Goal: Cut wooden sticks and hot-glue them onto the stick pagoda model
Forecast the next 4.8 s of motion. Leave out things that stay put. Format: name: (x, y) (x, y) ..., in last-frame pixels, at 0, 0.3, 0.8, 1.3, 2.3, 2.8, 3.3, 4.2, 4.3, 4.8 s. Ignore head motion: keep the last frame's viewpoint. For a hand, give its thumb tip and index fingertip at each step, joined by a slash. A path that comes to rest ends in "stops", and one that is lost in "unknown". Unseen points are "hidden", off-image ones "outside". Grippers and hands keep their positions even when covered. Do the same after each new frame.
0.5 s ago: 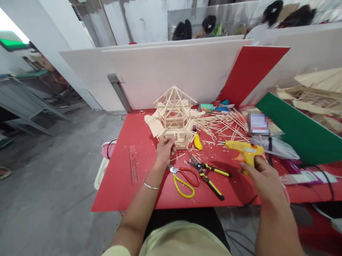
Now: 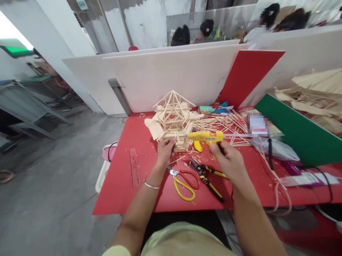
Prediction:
yellow hot glue gun: (209, 138) (204, 133) (200, 132) (199, 130) (189, 129) (188, 129) (189, 128) stops
right hand: (211, 144)/(216, 153) (206, 140)/(211, 148) (202, 139)/(205, 144) (202, 137)/(203, 136) (195, 135)/(198, 131) (194, 134)/(197, 129) (195, 133)/(197, 128) (193, 131)/(197, 125) stops

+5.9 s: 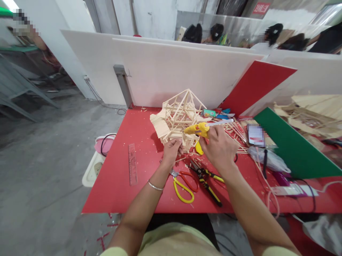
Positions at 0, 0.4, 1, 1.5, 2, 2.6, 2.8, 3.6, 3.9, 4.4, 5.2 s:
yellow hot glue gun: (199, 129) (200, 130) (200, 130) (200, 129) (199, 128) (199, 129) (200, 129) (201, 131) (202, 132) (200, 129) (209, 137)
right hand: (204, 135)/(208, 130) (204, 136)/(207, 131) (204, 136)/(208, 131) (205, 135)/(208, 131) (204, 136)/(207, 130) (203, 135)/(207, 129) (204, 135)/(208, 130) (205, 137)/(209, 133) (206, 138)/(210, 134) (204, 136)/(208, 131) (211, 146)/(220, 143)

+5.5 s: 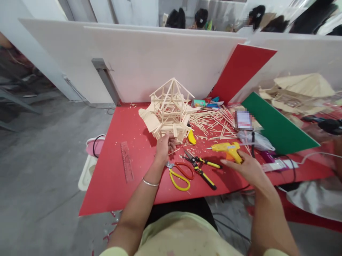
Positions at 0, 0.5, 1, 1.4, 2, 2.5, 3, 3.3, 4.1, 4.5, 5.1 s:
yellow hot glue gun: (229, 149) (220, 149) stops
thin wooden stick: hidden hidden (187, 144) (188, 143) (181, 144) (186, 148) (172, 143) (173, 142) (174, 135) stops
left hand: (168, 130)/(175, 137) (167, 130)/(178, 138) (167, 129)/(178, 137) (167, 130)/(178, 138) (165, 131)/(173, 138) (186, 149)/(183, 151) (174, 138)/(171, 140) (172, 133)/(170, 136) (173, 129)/(172, 133) stops
right hand: (223, 161)/(232, 159) (220, 155)/(222, 154) (211, 151)/(210, 147) (193, 148)/(192, 148) (186, 145)/(185, 146) (190, 149)/(187, 146) (171, 147)/(170, 154) (172, 143)/(168, 147) (175, 154)/(173, 159) (177, 156)/(177, 163) (177, 157)/(177, 165)

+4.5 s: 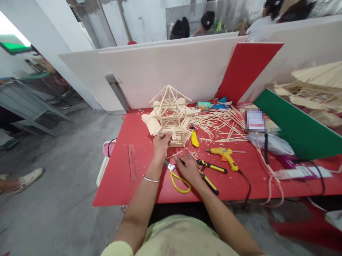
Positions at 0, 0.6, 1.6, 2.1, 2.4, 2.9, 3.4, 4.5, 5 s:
black and yellow cutters: (205, 169) (205, 169) (205, 169) (205, 169) (200, 168) (199, 165) (198, 165) (200, 169) (198, 166)
thin wooden stick: (171, 137) (171, 138) (170, 139) (180, 151) (179, 153) (178, 154) stops
left hand: (172, 132)/(171, 136) (173, 132)/(171, 137) (171, 136)/(170, 140) (184, 155)/(183, 149) (183, 154)/(182, 155) (182, 157)/(184, 160) (183, 158)/(183, 164) (184, 160)/(184, 165) (184, 159)/(186, 161)
right hand: (176, 158)/(177, 165) (176, 159)/(177, 167) (201, 154)/(198, 153) (205, 180)/(205, 161) (207, 177)/(207, 162) (205, 177)/(202, 159) (204, 175)/(201, 159) (201, 176)/(201, 170) (201, 175)/(201, 159)

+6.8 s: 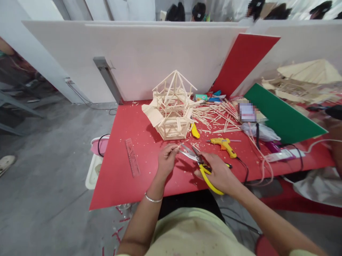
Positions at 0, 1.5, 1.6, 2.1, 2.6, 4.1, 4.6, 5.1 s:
scissors with red and yellow handles: (204, 168) (200, 163) (200, 164) (200, 163) (202, 163) (204, 162) (201, 161) (200, 162)
left hand: (178, 148)/(180, 149) (183, 152)/(183, 154) (183, 152)/(184, 154) (181, 150)/(182, 155) (183, 152)/(181, 158) (181, 151)/(182, 151) stops
right hand: (195, 170)/(197, 153) (191, 166)/(193, 153) (191, 167)/(192, 153) (191, 165)/(192, 154) (193, 166)/(193, 154) (193, 165)/(194, 153) (191, 164)/(191, 152) (190, 164)/(190, 154)

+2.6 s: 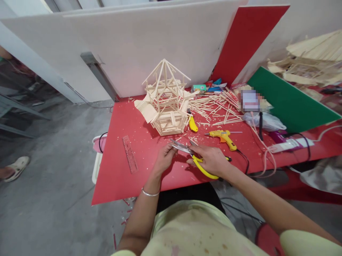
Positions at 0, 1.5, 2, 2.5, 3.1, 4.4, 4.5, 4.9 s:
scissors with red and yellow handles: (197, 158) (198, 157) (195, 156) (194, 157) (194, 156) (191, 158) stops
thin wooden stick: (173, 145) (174, 144) (172, 144) (171, 145) (171, 145) (172, 144) (172, 143) (169, 133)
left hand: (177, 147)/(177, 153) (176, 146)/(177, 147) (177, 146)/(177, 146) (175, 146)/(176, 146) (177, 146)/(178, 147) (173, 142)/(175, 143) (173, 142)/(174, 142) (171, 131)/(170, 132)
right hand: (189, 161)/(189, 149) (189, 160)/(190, 147) (186, 159)/(187, 147) (185, 159)/(186, 148) (186, 158)/(187, 148) (188, 158)/(187, 148) (189, 160)/(186, 150) (228, 145)/(232, 142)

